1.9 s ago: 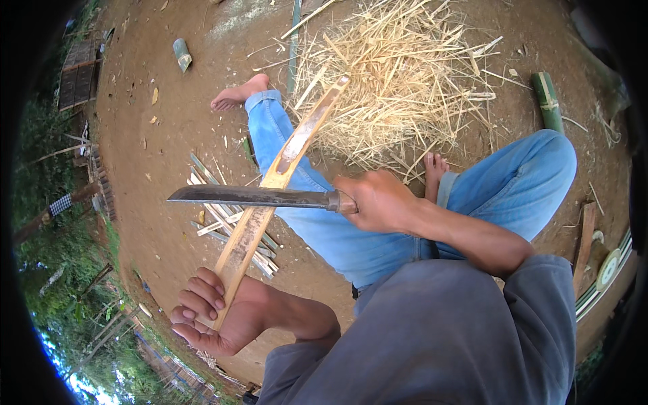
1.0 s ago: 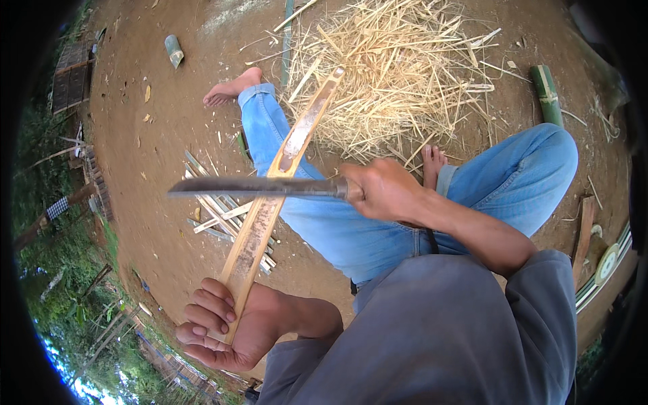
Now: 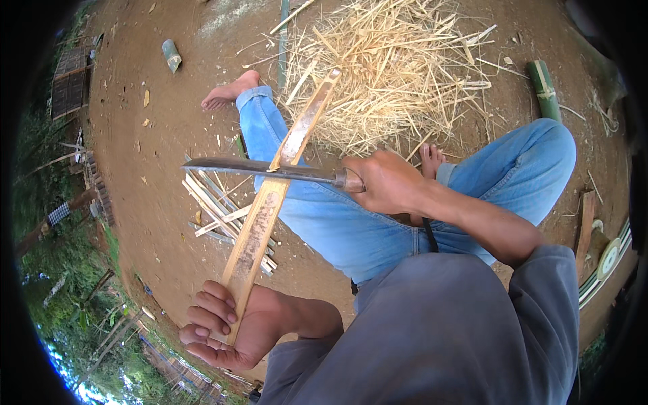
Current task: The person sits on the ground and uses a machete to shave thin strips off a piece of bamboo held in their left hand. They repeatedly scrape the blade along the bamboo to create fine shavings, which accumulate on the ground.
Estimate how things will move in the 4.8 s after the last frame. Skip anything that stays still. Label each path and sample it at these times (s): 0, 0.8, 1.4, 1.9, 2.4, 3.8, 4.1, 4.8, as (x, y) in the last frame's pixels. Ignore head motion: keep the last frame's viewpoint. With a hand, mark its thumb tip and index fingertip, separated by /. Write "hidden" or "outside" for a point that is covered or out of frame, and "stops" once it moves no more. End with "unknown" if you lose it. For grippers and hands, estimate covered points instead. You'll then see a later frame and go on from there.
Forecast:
machete: (283, 172) (295, 147) (288, 165) (295, 148) (305, 137) (375, 95) (375, 98) (381, 99)
long flat split bamboo strip: (274, 185) (270, 181) (267, 183) (261, 187) (262, 187) (193, 128) (203, 121) (185, 122)
left hand: (189, 351)/(209, 337) (182, 352)/(202, 338) (180, 353)/(201, 338) (176, 346)/(195, 332) (172, 344)/(192, 331) (85, 217)/(94, 188) (94, 207)/(93, 180) (70, 180)/(68, 150)
right hand: (357, 190)/(353, 180) (360, 174)/(359, 169) (358, 187)/(354, 177) (355, 171)/(351, 161) (363, 162)/(361, 157) (403, 125)/(407, 114) (398, 129)/(403, 118) (404, 123)/(408, 117)

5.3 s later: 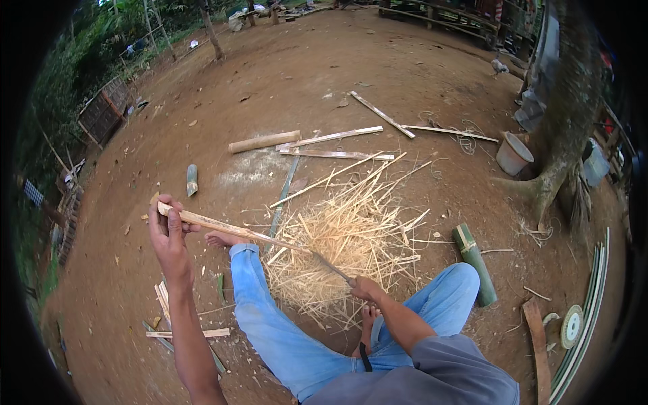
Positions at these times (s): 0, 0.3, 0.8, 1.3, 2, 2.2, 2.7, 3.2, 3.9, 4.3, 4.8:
machete: (336, 270) (330, 261) (234, 281) (245, 284) (249, 288) (273, 278) (287, 270) (289, 276) (328, 260) (330, 264) (292, 282)
long flat split bamboo strip: (240, 232) (237, 232) (233, 254) (240, 258) (248, 262) (249, 263) (242, 264) (231, 266) (221, 272) (225, 271) (223, 283)
left hand: (173, 209)/(172, 196) (178, 210)/(175, 195) (186, 261)/(173, 247) (184, 276)/(170, 263) (179, 286)/(170, 274) (175, 286)/(168, 272) (165, 286)/(159, 271) (146, 279)/(144, 266) (136, 275)/(130, 264) (141, 282)/(136, 273) (140, 295)/(138, 285)
right hand: (351, 290)/(355, 285) (342, 284)/(348, 283) (280, 313)/(284, 304) (297, 320)/(295, 310) (309, 308)/(309, 302) (313, 306)/(313, 301) (318, 299)/(320, 297) (326, 293)/(328, 293) (337, 279)/(340, 284) (339, 289)/(341, 287) (327, 300)/(329, 298)

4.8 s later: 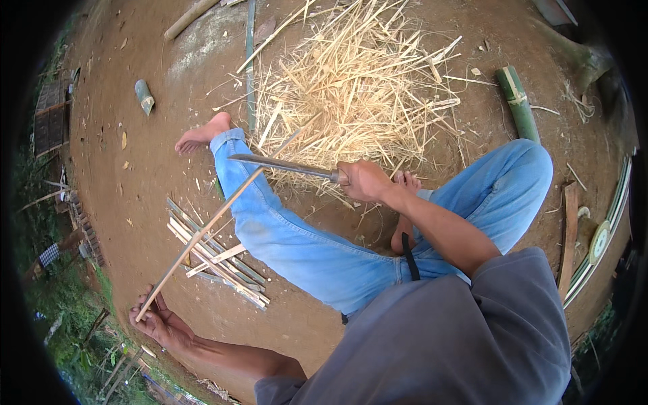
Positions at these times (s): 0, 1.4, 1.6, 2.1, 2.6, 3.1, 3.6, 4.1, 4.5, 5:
machete: (296, 167) (247, 238) (302, 165) (315, 153) (343, 122) (315, 143) (320, 140) (288, 159) (341, 122) (281, 173)
long flat split bamboo strip: (211, 223) (216, 235) (220, 233) (219, 218) stops
left hand: (145, 317)/(137, 306) (156, 328)/(146, 319) (158, 333)/(149, 324) (142, 321)/(138, 312) (139, 303)/(139, 297) (145, 309)/(145, 307) (144, 308)/(144, 306) (144, 311)/(147, 313) stops
right hand: (347, 179)/(349, 173) (318, 231)/(319, 220) (339, 200)/(341, 196) (348, 173)/(351, 173) (367, 144)/(372, 148) (343, 172)/(347, 171) (363, 157)/(366, 154) (338, 178)/(340, 176) (364, 150)/(367, 148) (335, 178)/(338, 176)

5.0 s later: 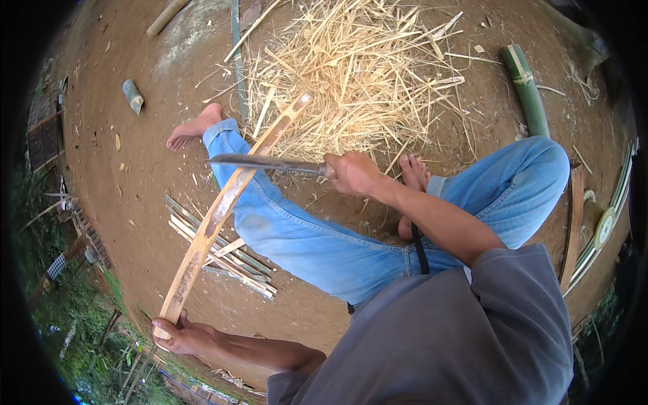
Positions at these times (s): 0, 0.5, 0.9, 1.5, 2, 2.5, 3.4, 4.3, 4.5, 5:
machete: (277, 164) (308, 126) (340, 104) (231, 218) (277, 145) (317, 108) (311, 123) (310, 131) (309, 129) (286, 152)
long flat split bamboo strip: (215, 218) (216, 218) (209, 220) (188, 219) (194, 216) (193, 209) (194, 216) (192, 217) (191, 222) (199, 219)
left hand: (153, 321)/(157, 322) (153, 319)/(158, 322) (156, 318)/(151, 312) (133, 323)/(125, 324) (129, 328)/(126, 329) (130, 315)/(127, 313) (136, 326)/(134, 317) (138, 333)/(138, 318) (139, 331)/(139, 315) (143, 338)/(138, 322)
right hand: (335, 166)/(338, 163) (350, 139)/(355, 138) (365, 123)/(376, 136) (301, 226)/(301, 218) (332, 154)/(335, 153) (346, 128)/(353, 132) (346, 144)/(351, 144) (344, 149)/(349, 149) (350, 141)/(355, 142) (336, 173)/(339, 171)

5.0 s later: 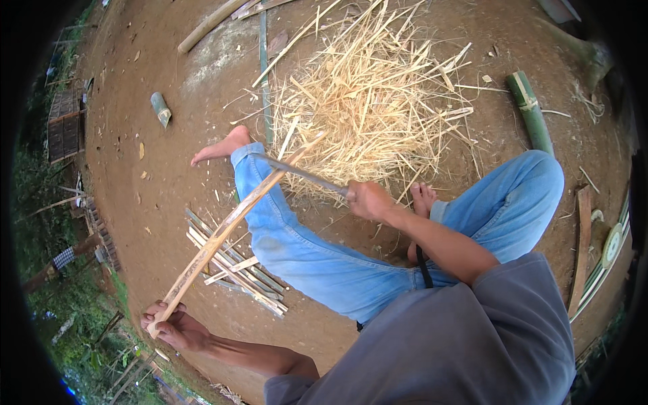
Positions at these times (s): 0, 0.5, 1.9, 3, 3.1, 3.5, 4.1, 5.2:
machete: (308, 176) (341, 153) (383, 165) (274, 251) (314, 193) (307, 187) (334, 154) (328, 164)
long flat split bamboo strip: (225, 229) (219, 228) (326, 177) (254, 248) (254, 248) (254, 228) (254, 217) (240, 221)
left hand: (156, 328)/(153, 314) (151, 309)/(144, 290) (310, 260)/(309, 241) (203, 332)/(197, 321) (204, 334)/(199, 323) (195, 330)/(192, 320) (182, 323)/(180, 312) (171, 324)/(167, 314)
right hand: (353, 198)/(356, 196) (372, 171)/(378, 175) (404, 205)/(411, 208) (350, 256)/(351, 244) (360, 235)/(360, 224) (366, 219)/(362, 210) (376, 179)/(376, 175) (360, 204)/(359, 196)

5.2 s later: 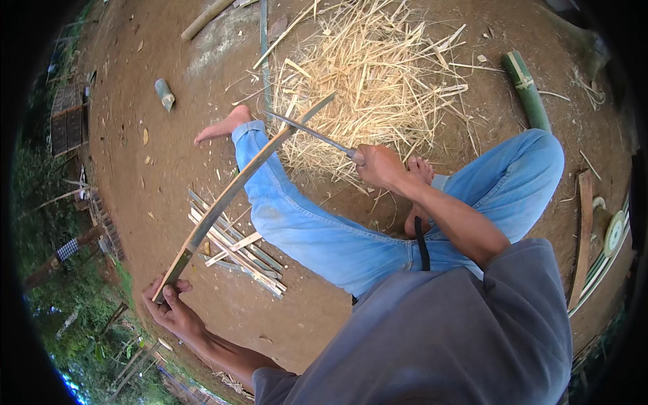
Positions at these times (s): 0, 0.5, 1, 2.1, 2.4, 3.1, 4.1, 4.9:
machete: (320, 137) (302, 147) (357, 107) (293, 174) (300, 170) (351, 113) (341, 116) (326, 140)
long flat split bamboo strip: (234, 187) (236, 186) (234, 182) (236, 190) (235, 190) (239, 184) (212, 185) (220, 196)
left hand: (163, 287)/(161, 280) (161, 286)/(160, 278) (162, 281)/(162, 274) (171, 296)/(167, 287) (171, 295)/(169, 288) (171, 291)/(168, 282) (122, 269)/(118, 259) (140, 291)/(141, 282)
right hand: (352, 174)/(352, 168) (359, 164)/(361, 159) (379, 130)/(384, 133) (352, 187)/(351, 181) (359, 182)/(357, 174) (379, 136)/(382, 135) (367, 148)/(377, 151) (355, 171)/(357, 170)

